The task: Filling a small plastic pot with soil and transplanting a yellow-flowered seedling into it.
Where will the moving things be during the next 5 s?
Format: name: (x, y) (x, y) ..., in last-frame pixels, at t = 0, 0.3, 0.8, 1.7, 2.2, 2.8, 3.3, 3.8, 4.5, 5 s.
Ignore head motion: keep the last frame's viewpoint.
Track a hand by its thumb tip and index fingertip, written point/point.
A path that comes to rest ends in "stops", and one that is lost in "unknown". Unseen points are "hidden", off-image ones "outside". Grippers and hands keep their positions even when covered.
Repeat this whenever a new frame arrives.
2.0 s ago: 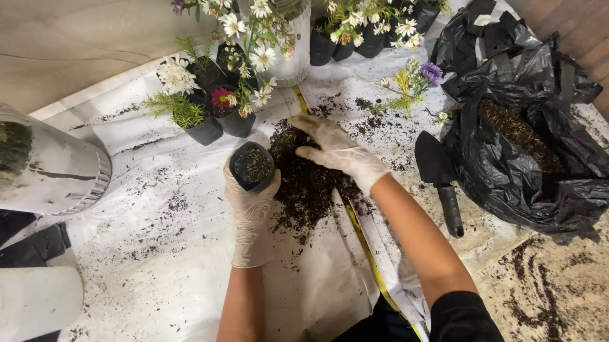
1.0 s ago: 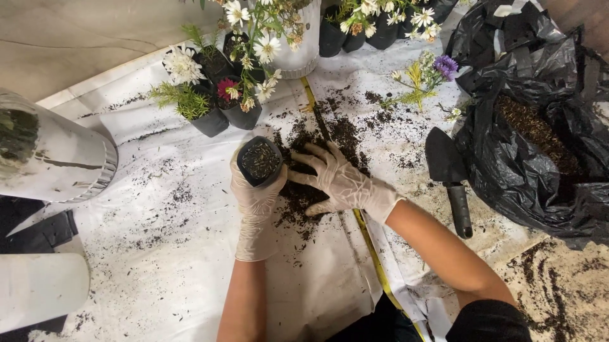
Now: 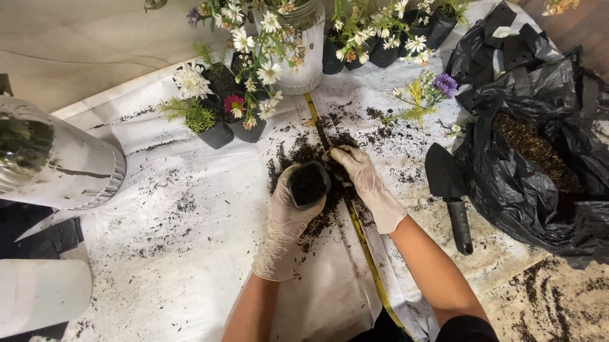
left hand: (323, 190)/(303, 163) (330, 200)/(309, 169) (338, 205)/(313, 168) (345, 200)/(323, 167) (334, 193)/(322, 170) (350, 202)/(324, 168) (330, 208)/(322, 177) (336, 206)/(319, 170) (335, 206)/(312, 161) (321, 183)/(305, 168)
right hand: (330, 150)/(330, 149) (343, 147)/(340, 148) (320, 157)/(315, 149) (341, 211)/(323, 181) (332, 211)/(323, 183) (338, 201)/(325, 172) (330, 212)/(325, 174) (312, 205)/(312, 185) (330, 207)/(328, 188) (322, 206)/(330, 179)

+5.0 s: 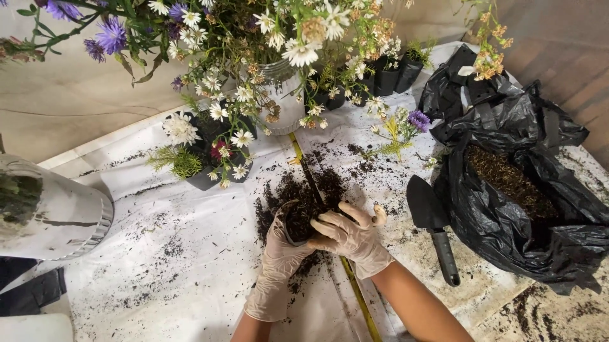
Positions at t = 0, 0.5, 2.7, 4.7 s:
left hand: (309, 219)/(292, 205) (319, 235)/(307, 210) (320, 240)/(304, 210) (298, 221)/(306, 209)
right hand: (306, 246)/(312, 220) (375, 210)/(331, 202) (303, 249)/(305, 231) (372, 220)/(329, 218)

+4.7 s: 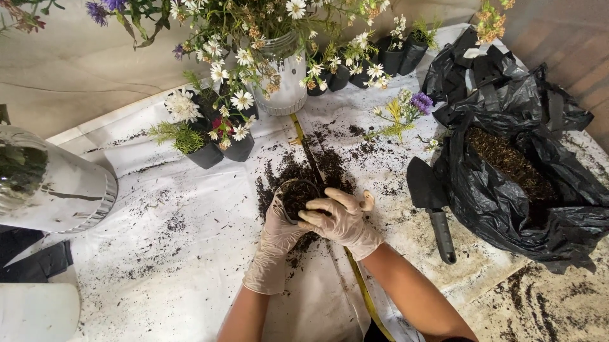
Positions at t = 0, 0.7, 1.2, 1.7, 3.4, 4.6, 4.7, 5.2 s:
small black plastic pot: (298, 200) (298, 201) (296, 201) (298, 201) (301, 200) (285, 196) (272, 193) (242, 193)
left hand: (297, 200)/(305, 188) (326, 183)/(304, 169) (313, 216)/(300, 183) (312, 218)/(305, 192) (294, 200)/(297, 183) (318, 207)/(296, 183) (298, 199)/(276, 182) (273, 186)/(251, 177)
right hand: (370, 196)/(327, 192) (357, 218)/(312, 207) (365, 189)/(325, 176) (313, 223)/(308, 195) (358, 203)/(319, 195) (331, 193)/(317, 167) (317, 184)/(309, 161) (286, 224)/(291, 210)

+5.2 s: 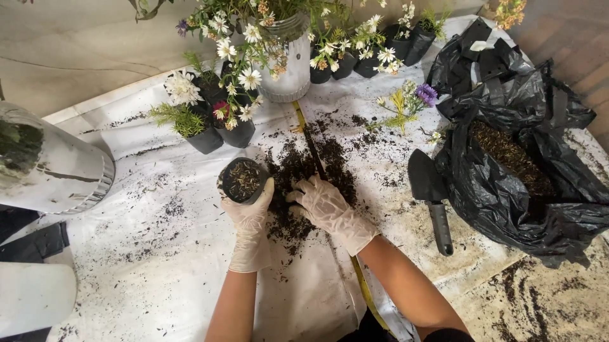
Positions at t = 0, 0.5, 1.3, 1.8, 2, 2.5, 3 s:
small black plastic pot: (243, 181) (262, 184) (305, 192) (306, 192) (305, 189) (299, 186) (298, 187)
left hand: (275, 174)/(253, 165) (288, 185)/(271, 175) (327, 198)/(311, 170) (317, 199)/(301, 170) (316, 192)/(307, 170) (315, 198)/(306, 171) (314, 203)/(299, 168)
right hand: (286, 213)/(291, 200) (316, 180)/(318, 192) (364, 154)/(352, 160) (361, 166)/(338, 153) (352, 167)/(332, 129) (365, 182)/(352, 158) (304, 210)/(293, 177)

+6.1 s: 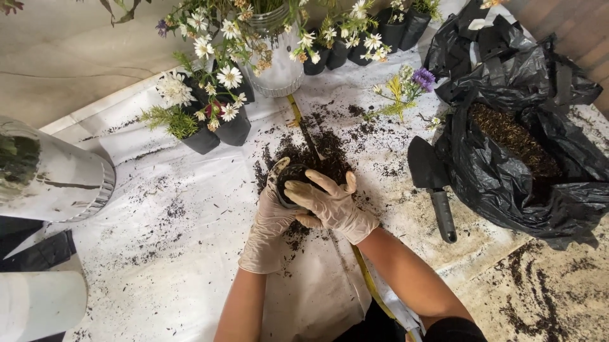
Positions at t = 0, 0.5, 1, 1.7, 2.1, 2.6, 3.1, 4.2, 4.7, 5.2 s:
small black plastic pot: (293, 186) (294, 185) (294, 185) (293, 186) (293, 187) (292, 185) (272, 180) (307, 201) (301, 190) (300, 189)
left hand: (288, 184)/(305, 180) (284, 183)/(294, 170) (308, 197)/(295, 170) (313, 209)/(296, 168) (317, 219)/(297, 169) (308, 200)/(293, 169) (300, 190)/(276, 167) (328, 220)/(304, 175) (319, 216)/(298, 171) (312, 208)/(302, 171)
right hand: (312, 202)/(292, 185) (344, 171)/(304, 174) (300, 214)/(288, 196) (315, 187)/(311, 157) (292, 206)/(288, 172) (289, 202)/(281, 172) (358, 191)/(351, 180) (351, 226)/(311, 188) (297, 219)/(303, 183) (294, 213)/(298, 185)

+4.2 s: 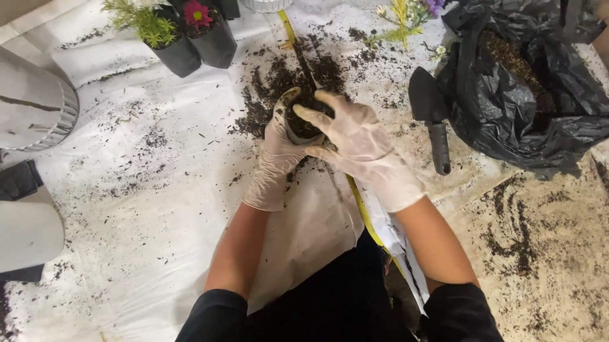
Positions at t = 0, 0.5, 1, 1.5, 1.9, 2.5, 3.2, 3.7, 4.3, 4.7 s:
small black plastic pot: (307, 119) (299, 109) stops
left hand: (329, 140)/(305, 89) (319, 137)/(297, 88) (312, 129)/(300, 89) (309, 122)/(306, 91) (306, 115)/(307, 93) (295, 105)/(300, 91) (300, 108)/(286, 84) (313, 107)/(287, 77) (320, 125)/(297, 81) (325, 128)/(294, 79)
right hand: (368, 127)/(320, 90) (296, 138)/(304, 98) (291, 134)/(297, 103) (295, 129)/(302, 96) (306, 120)/(311, 92) (287, 127)/(299, 94) (312, 110)/(312, 112) (305, 113)/(309, 90) (323, 118)/(315, 100) (296, 128)/(294, 108)

